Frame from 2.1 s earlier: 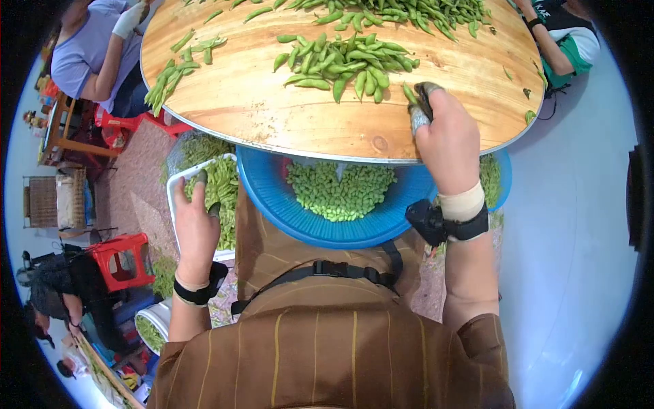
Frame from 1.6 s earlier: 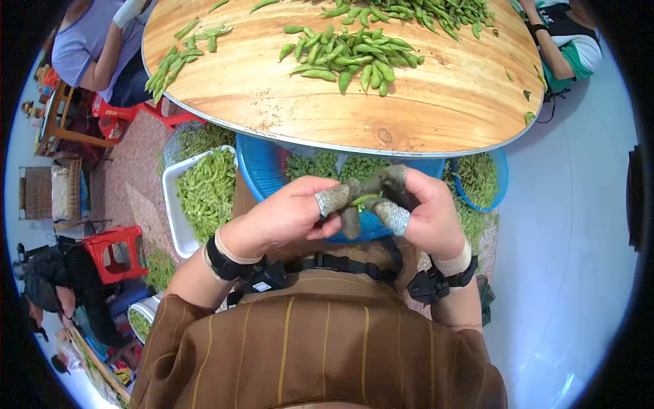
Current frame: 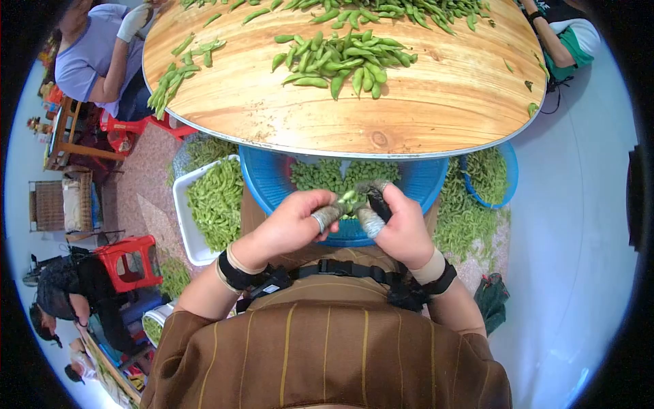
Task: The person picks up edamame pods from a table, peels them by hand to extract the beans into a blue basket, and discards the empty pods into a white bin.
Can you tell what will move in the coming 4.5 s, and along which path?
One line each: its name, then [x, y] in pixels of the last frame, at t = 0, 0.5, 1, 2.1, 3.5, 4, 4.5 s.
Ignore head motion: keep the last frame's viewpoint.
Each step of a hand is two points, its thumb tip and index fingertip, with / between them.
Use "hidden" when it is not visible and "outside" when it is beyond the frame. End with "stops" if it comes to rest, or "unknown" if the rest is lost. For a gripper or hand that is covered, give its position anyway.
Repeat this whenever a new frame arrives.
green edamame pod: hidden hidden hidden [332, 133] [343, 203] [338, 204] [331, 214]
left hand: [337, 213]/[341, 218] [327, 212]/[328, 211] [236, 222]/[228, 214] [327, 152]/[327, 130] [320, 217]/[325, 209] [325, 205]/[328, 216] [328, 218]/[327, 215]
right hand: [360, 210]/[358, 193] [360, 209]/[362, 193] [355, 216]/[363, 209] [363, 211]/[359, 199] [354, 218]/[345, 213] [353, 211]/[348, 204] [362, 208]/[364, 194]

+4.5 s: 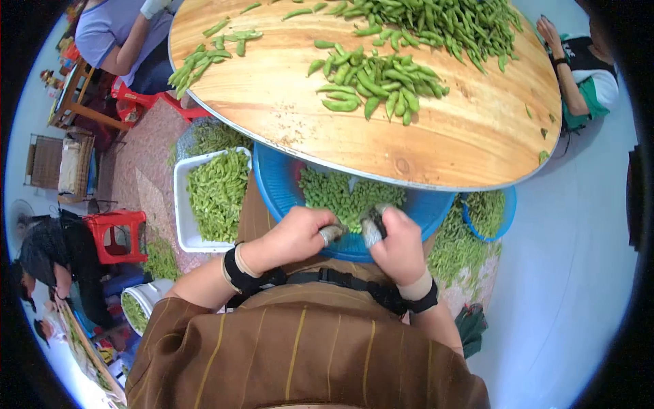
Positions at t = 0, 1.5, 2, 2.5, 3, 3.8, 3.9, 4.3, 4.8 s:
green edamame pod: [340, 105] [340, 105] [352, 134] [372, 203] [367, 213] [365, 214] [366, 227] [355, 213] [353, 220]
left hand: [337, 232]/[335, 229] [280, 164]/[284, 147] [326, 155]/[339, 133] [348, 215]/[359, 203] [342, 221]/[354, 206] [345, 218]/[345, 212] [350, 232]/[355, 240] [340, 232]/[346, 212] [342, 207]/[351, 218]
right hand: [372, 228]/[376, 214] [364, 222]/[367, 213] [374, 231]/[370, 216] [388, 231]/[380, 200] [383, 232]/[374, 212] [377, 231]/[363, 206] [378, 239]/[361, 217] [366, 231]/[355, 217] [372, 233]/[362, 219]

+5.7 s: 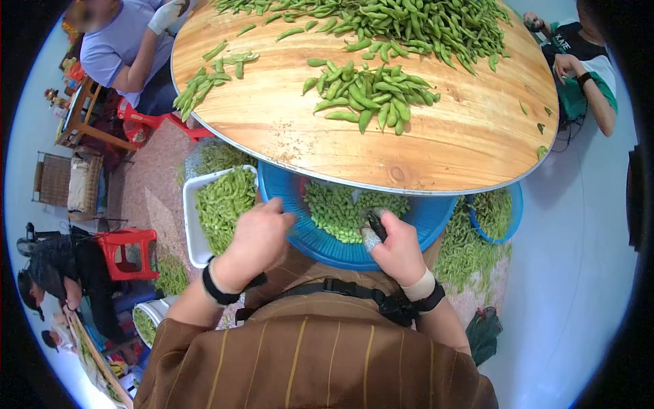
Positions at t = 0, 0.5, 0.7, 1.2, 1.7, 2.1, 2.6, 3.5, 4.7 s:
green edamame pod: [342, 117] [343, 106] [342, 126] [362, 226] [359, 216] [354, 226] [345, 223] [357, 232] hidden
green edamame pod: [310, 85] [310, 85] [310, 85] [310, 85] [310, 85] [310, 85] [310, 85] [310, 85] [320, 127]
left hand: [279, 231]/[290, 221] [320, 139]/[343, 110] [315, 149]/[332, 119] [350, 237]/[353, 234] [343, 228]/[346, 225] [339, 231]/[343, 239] [338, 229]/[333, 224] [344, 243]/[345, 239] [306, 132]/[320, 111]
right hand: [368, 232]/[377, 226] [372, 237]/[382, 231] [370, 235]/[375, 229] [375, 230]/[370, 221] [372, 244]/[361, 220] [366, 240]/[350, 221] [358, 239]/[348, 224] [360, 240]/[365, 235] [370, 239]/[365, 226]

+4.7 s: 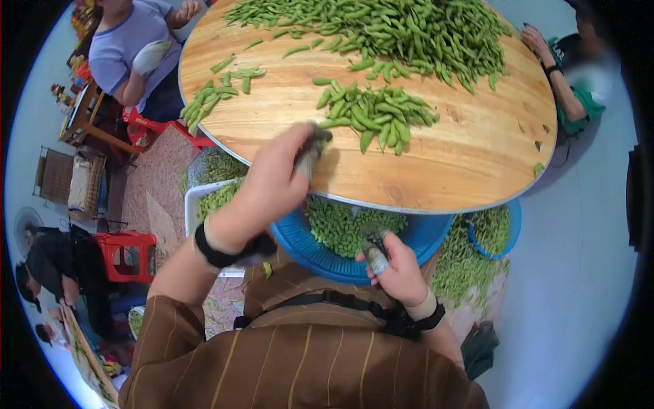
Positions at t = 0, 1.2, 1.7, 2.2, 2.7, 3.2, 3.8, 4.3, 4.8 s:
green edamame pod: [323, 146] [353, 225] [351, 235] [366, 241] hidden hidden hidden hidden hidden
green edamame pod: hidden hidden hidden hidden hidden hidden [345, 117] [349, 170] [352, 229]
left hand: [310, 152]/[324, 131] [329, 233]/[348, 198] [339, 233]/[351, 216] [348, 235]/[362, 225] [285, 247]/[293, 239] [310, 85]/[320, 70] [327, 112]/[333, 102] [357, 251]/[365, 235] [343, 240]/[348, 242]
right hand: [368, 254]/[364, 242] [366, 245]/[355, 239] [359, 252]/[354, 225] [361, 254]/[359, 233] [373, 250]/[364, 234] [386, 255]/[387, 244] [383, 255]/[387, 244] [376, 250]/[371, 236] [365, 267]/[364, 241]

